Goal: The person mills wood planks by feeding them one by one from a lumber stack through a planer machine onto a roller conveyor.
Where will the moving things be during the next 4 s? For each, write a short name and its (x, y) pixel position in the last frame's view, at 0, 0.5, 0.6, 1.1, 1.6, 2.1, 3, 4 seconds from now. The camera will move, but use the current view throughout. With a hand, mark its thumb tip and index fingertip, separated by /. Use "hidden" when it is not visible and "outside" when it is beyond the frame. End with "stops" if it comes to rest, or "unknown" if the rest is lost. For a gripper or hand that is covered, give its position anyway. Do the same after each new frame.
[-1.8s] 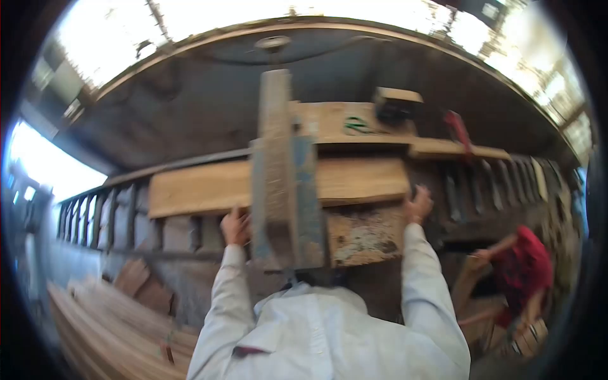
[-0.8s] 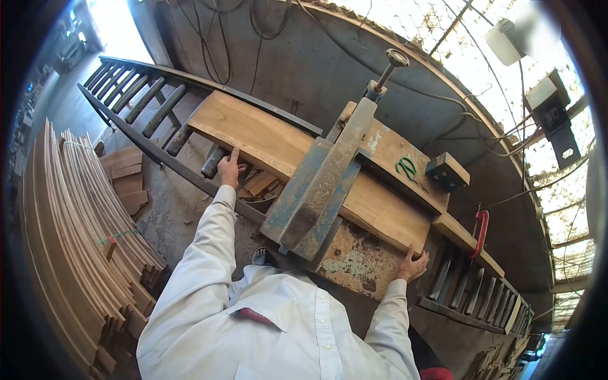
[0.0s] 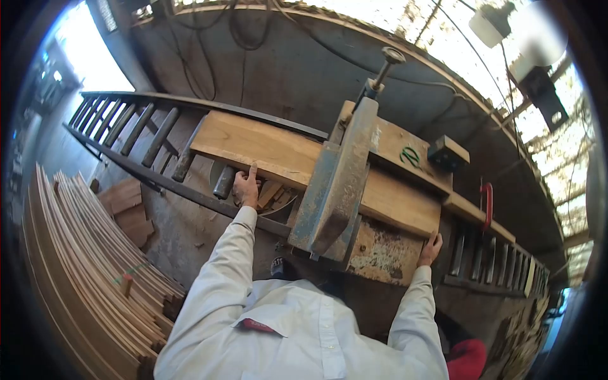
thick wooden plank: (302, 161) (307, 164) (306, 165) (274, 154) (268, 150) (269, 168) (369, 203) (391, 206)
short thick cut board: hidden hidden hidden (403, 229) (465, 261) (482, 267) (482, 267) hidden
left hand: (255, 165)/(249, 172) (257, 164)/(249, 171) (257, 164)/(249, 172) (257, 164)/(251, 173) (249, 160)/(248, 162) (267, 188)/(270, 187) (290, 176)/(289, 173) (300, 211)/(301, 208)
right hand: (435, 234)/(439, 234) (401, 215)/(395, 216) (399, 214)/(394, 217) (395, 244)/(390, 242) (471, 278)/(467, 277) (415, 235)/(429, 230) (426, 240)/(436, 235) (441, 235)/(451, 236)

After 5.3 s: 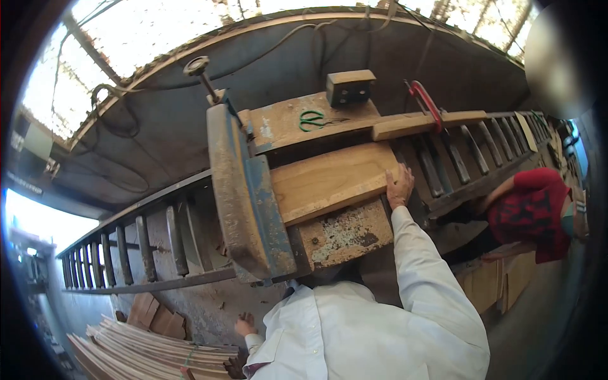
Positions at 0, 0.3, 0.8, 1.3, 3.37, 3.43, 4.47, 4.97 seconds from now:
thick wooden plank: (323, 182) (326, 182) hidden hidden (393, 229) (390, 233) hidden hidden
left hand: (238, 313)/(237, 310) (181, 297)/(184, 292) outside unknown
right hand: (389, 172)/(401, 164) (387, 173)/(396, 165) (388, 168)/(399, 163) (388, 170)/(402, 163) (396, 226)/(394, 218) (385, 235)/(383, 229) outside outside

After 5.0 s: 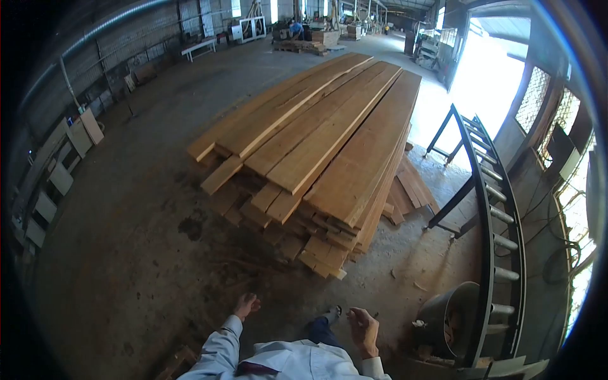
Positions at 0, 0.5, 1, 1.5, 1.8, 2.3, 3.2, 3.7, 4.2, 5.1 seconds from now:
long thin wooden plank: (295, 97) (295, 97) (286, 95) (289, 92) (289, 87) (280, 76) (363, 159) (373, 258) (381, 282) (409, 253)
thin wood splinter: hidden (291, 94) (291, 94) (291, 94) (291, 94) (291, 94) (291, 94) (357, 293) (346, 283) (419, 288)
left hand: (254, 295)/(255, 297) (234, 189)/(236, 190) (220, 146)/(224, 153) (230, 140)/(232, 145) (225, 141)/(230, 145) (223, 134)/(229, 136) (301, 192)/(305, 192) (373, 298)/(377, 297) (375, 309)/(377, 306) (451, 281)/(453, 279)
right hand: (353, 314)/(354, 310) (379, 249)/(377, 248) (377, 237)/(377, 237) (338, 209)/(339, 210) (307, 183)/(308, 184) (260, 149)/(259, 153) (384, 317)/(382, 311) outside outside outside

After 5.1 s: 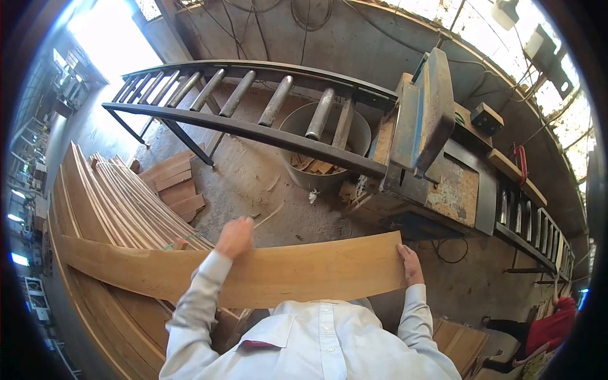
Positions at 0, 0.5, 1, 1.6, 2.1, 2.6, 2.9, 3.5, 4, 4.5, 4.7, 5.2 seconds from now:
long thin wooden plank: (214, 275) (216, 273) (245, 267) (237, 252) (245, 249) (240, 250) (241, 251) (250, 266) (208, 269) (211, 202) (247, 159) (364, 158)
thin wood splinter: (266, 218) (292, 182) hidden hidden hidden hidden hidden hidden hidden hidden hidden hidden
left hand: (249, 232)/(248, 228) (311, 199)/(306, 192) (379, 146)/(381, 149) (377, 128)/(377, 120) (386, 116)/(381, 116) (392, 116)/(392, 112) (352, 135)/(346, 128) (219, 307)/(223, 308) (203, 289)/(204, 277) (213, 222)/(214, 213) (241, 176)/(244, 170) (299, 164)/(298, 160)
right hand: (400, 246)/(394, 246) (419, 238)/(412, 243) (419, 233)/(414, 239) (410, 216)/(407, 222) (410, 216)/(406, 221) (411, 219)/(407, 225) (411, 219)/(406, 225) (413, 222)/(408, 228) (444, 215)/(444, 215) (461, 226)/(458, 231) (474, 243)/(470, 247) (503, 241)/(488, 237)

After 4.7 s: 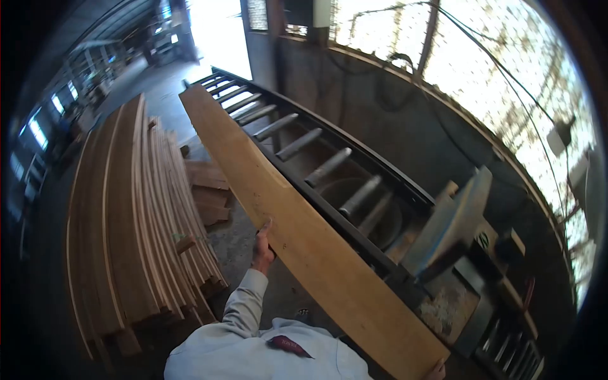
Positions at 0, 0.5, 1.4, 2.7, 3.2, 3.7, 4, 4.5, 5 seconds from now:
long thin wooden plank: (280, 209) (377, 253) (394, 204) (407, 199) (415, 204) (406, 200) (404, 200) (406, 202) (411, 207)
left hand: (269, 221)/(274, 216) (322, 233)/(323, 229) (369, 220)/(365, 223) (383, 201)/(380, 205) stops
right hand: (442, 360)/(438, 363) (472, 366)/(460, 359) (503, 308)/(498, 309) (480, 308)/(489, 312) (480, 309)/(489, 315) (480, 310)/(489, 314) (480, 310)/(487, 314) (469, 300)/(464, 300) (462, 293)/(460, 293)

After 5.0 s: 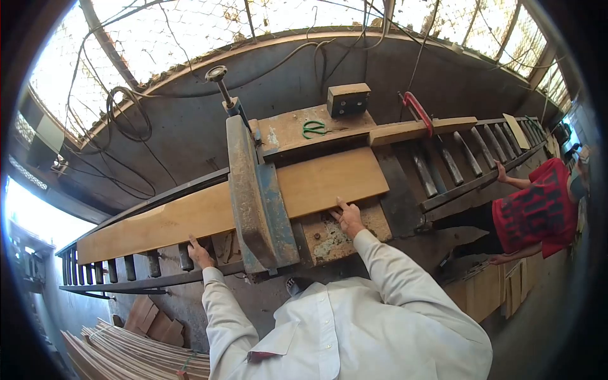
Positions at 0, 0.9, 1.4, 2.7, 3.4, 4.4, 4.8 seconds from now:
long thin wooden plank: (204, 213) (165, 226) (205, 213) (212, 205) (213, 206) (217, 208) (219, 208)
left hand: (188, 235)/(195, 238) (181, 237)/(186, 236) (206, 233)/(215, 237) (184, 233)/(192, 234) stops
right hand: (339, 199)/(340, 198) (393, 201)/(405, 189) (382, 188)/(396, 177) (375, 184)/(391, 174) (376, 185)/(391, 175) (339, 189)/(335, 190) (336, 189)/(334, 190)

